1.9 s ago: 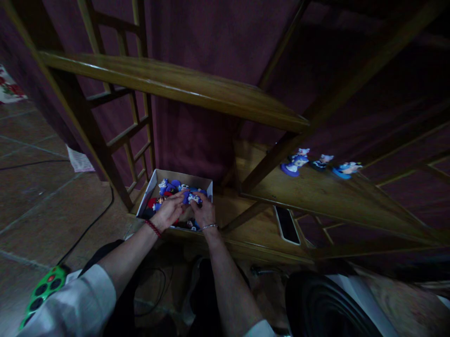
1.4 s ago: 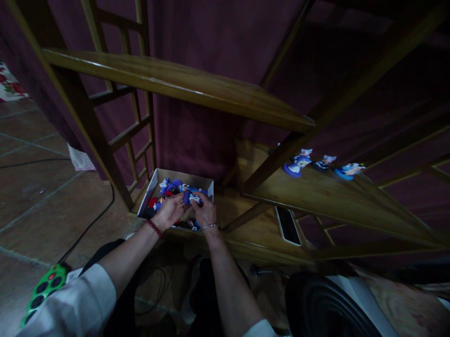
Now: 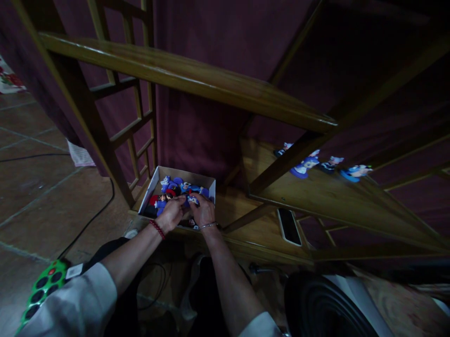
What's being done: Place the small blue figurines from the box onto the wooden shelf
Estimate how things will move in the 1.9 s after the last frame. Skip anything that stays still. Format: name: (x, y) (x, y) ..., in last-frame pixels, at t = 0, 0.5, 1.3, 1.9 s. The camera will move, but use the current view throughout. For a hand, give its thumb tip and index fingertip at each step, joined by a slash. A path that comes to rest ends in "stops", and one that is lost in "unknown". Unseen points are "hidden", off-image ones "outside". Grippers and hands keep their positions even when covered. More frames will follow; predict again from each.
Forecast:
left hand: (187, 198)/(188, 197) (185, 198)/(186, 196) (183, 195)/(187, 187) (184, 194)/(184, 190)

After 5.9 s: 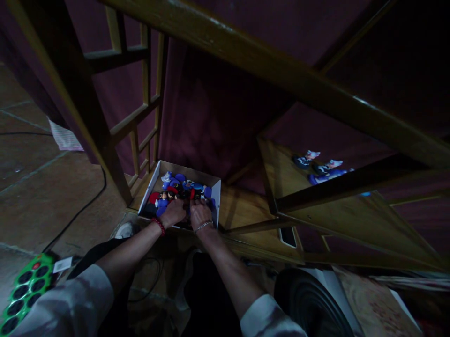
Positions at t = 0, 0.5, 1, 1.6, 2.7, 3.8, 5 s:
right hand: (193, 208)/(190, 205) (195, 208)/(191, 204) (198, 209)/(194, 203) (199, 211)/(197, 204) (201, 207)/(201, 201) (201, 206)/(201, 199) (199, 209)/(195, 203)

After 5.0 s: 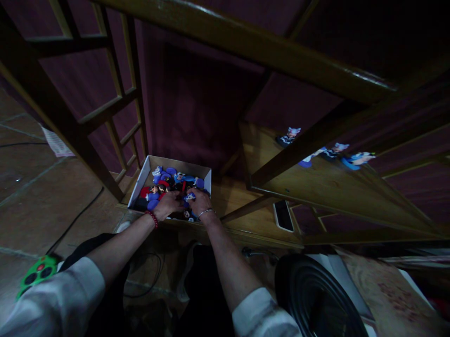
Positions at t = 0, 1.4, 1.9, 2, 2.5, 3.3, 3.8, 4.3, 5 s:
small blue-purple figurine with white head: (189, 197) hidden hidden hidden hidden (186, 198) (188, 195) (189, 212) (231, 264)
left hand: (185, 205)/(188, 198) (173, 200)/(181, 199) (175, 197)/(182, 196) (176, 196)/(182, 196) (175, 197)/(182, 196) (175, 201)/(179, 201) (183, 196)/(184, 193) (185, 220)/(185, 215) (223, 285)/(232, 275)
right hand: (191, 199)/(186, 193) (188, 198)/(182, 194) (189, 198)/(184, 194) (189, 198)/(183, 194) (188, 198)/(183, 194) (188, 200)/(185, 194) (188, 196)/(187, 190) (192, 214)/(188, 201) (234, 266)/(219, 241)

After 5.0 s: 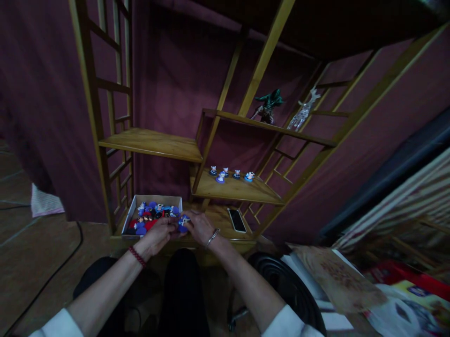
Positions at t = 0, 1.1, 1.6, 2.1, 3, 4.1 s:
small blue-purple figurine with white head: (183, 223) (208, 197) (216, 190) (214, 185) (207, 175) (205, 173)
left hand: (180, 231)/(182, 224) (210, 201)/(213, 198) (218, 195)/(221, 191) (218, 191)/(220, 187) (211, 184)/(211, 178) (209, 182)/(210, 175)
right hand: (185, 224)/(178, 217) (210, 205)/(210, 194) (217, 197)/(216, 190) (216, 192)/(216, 184) (208, 182)/(210, 174) (208, 179)/(208, 173)

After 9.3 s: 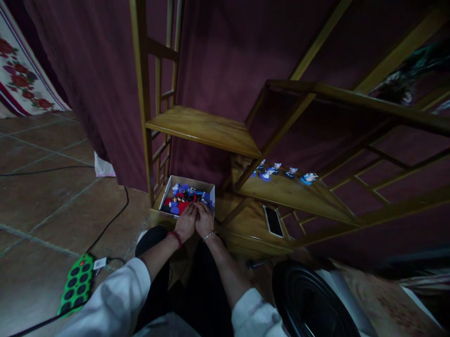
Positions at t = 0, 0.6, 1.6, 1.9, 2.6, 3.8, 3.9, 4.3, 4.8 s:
small blue-purple figurine with white head: (174, 208) (170, 204) (176, 201) (180, 202) (186, 202) (191, 202) stops
left hand: (195, 217)/(201, 208) (173, 209)/(173, 202) (173, 206)/(175, 201) (177, 206)/(179, 202) (183, 205)/(184, 203) (180, 196)/(182, 192) (181, 194)/(182, 190) (184, 192)/(184, 188) (183, 192)/(183, 192)
right hand: (198, 213)/(193, 204) (190, 209)/(186, 206) (187, 208)/(184, 205) (186, 204)/(183, 200) (189, 202)/(187, 196) (192, 202)/(191, 195) unknown

